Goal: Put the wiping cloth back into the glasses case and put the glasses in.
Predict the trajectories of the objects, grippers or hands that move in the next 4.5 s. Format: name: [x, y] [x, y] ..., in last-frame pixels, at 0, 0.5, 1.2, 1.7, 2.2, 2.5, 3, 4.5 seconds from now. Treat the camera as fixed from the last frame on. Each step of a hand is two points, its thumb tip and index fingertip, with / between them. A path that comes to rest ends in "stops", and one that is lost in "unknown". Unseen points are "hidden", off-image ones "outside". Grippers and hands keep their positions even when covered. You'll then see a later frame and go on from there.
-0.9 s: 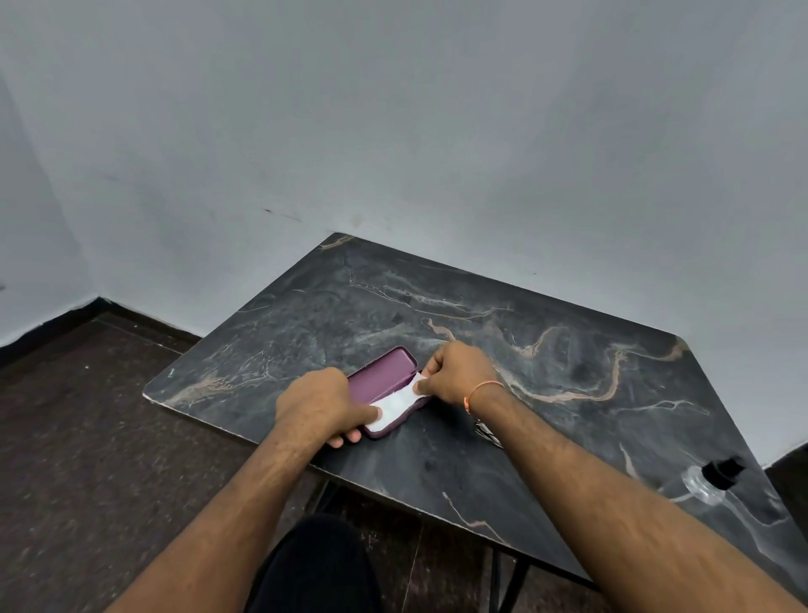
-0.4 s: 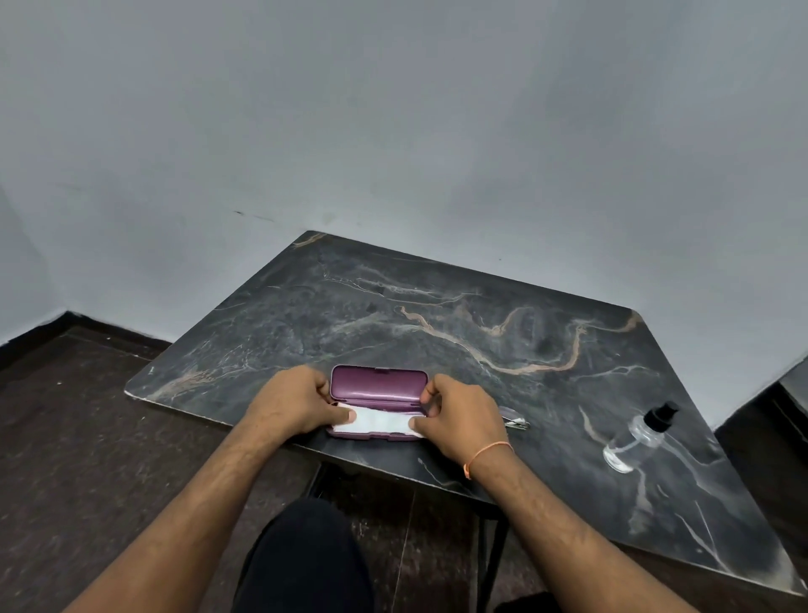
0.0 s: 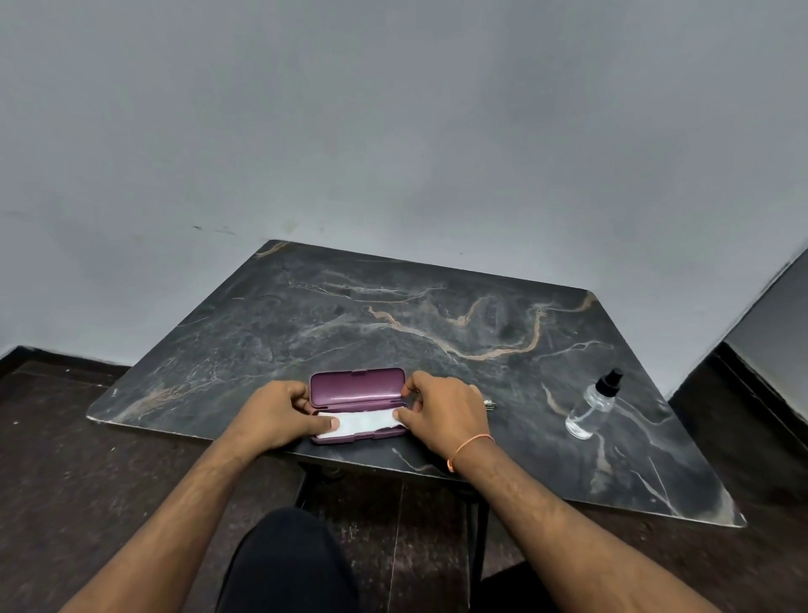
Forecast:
purple glasses case: [359, 404] [358, 405] [359, 405] [359, 404] [360, 405] [359, 405] [349, 396] [375, 408]
thin metal-framed glasses: [489, 404] [446, 397] [464, 400] [464, 397] [460, 391] [394, 389] [349, 423] [375, 424]
left hand: [335, 428]/[316, 419] [336, 428]/[332, 397] [335, 426]/[332, 395] [346, 444]/[338, 390] [345, 442]/[334, 387] [347, 441]/[336, 386] [344, 444]/[336, 391] [352, 440]/[341, 374]
right hand: [394, 405]/[407, 392] [448, 398]/[451, 384] [461, 398]/[467, 407] [473, 400]/[463, 384] [460, 393]/[463, 376] [403, 395]/[397, 378] [363, 408]/[349, 400] [420, 433]/[416, 402]

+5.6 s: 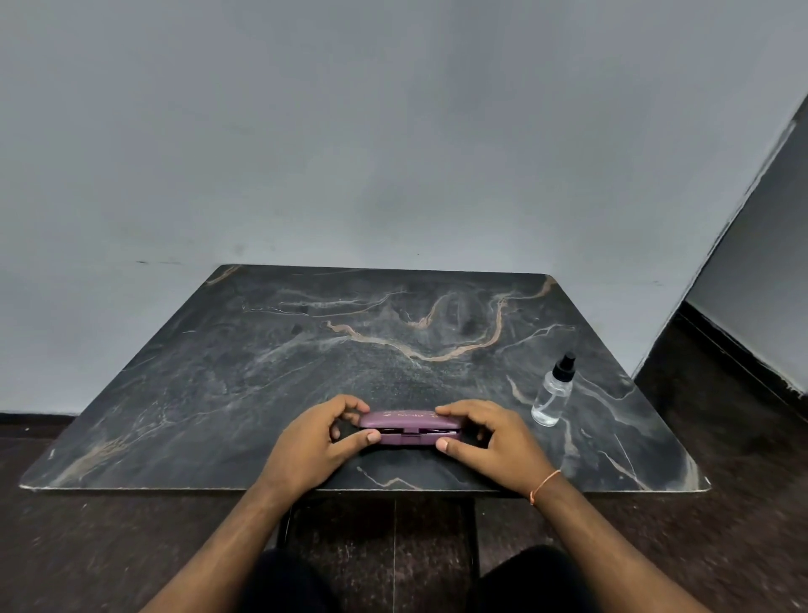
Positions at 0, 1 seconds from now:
left hand: [377, 439]/[370, 412] [383, 443]/[377, 397]

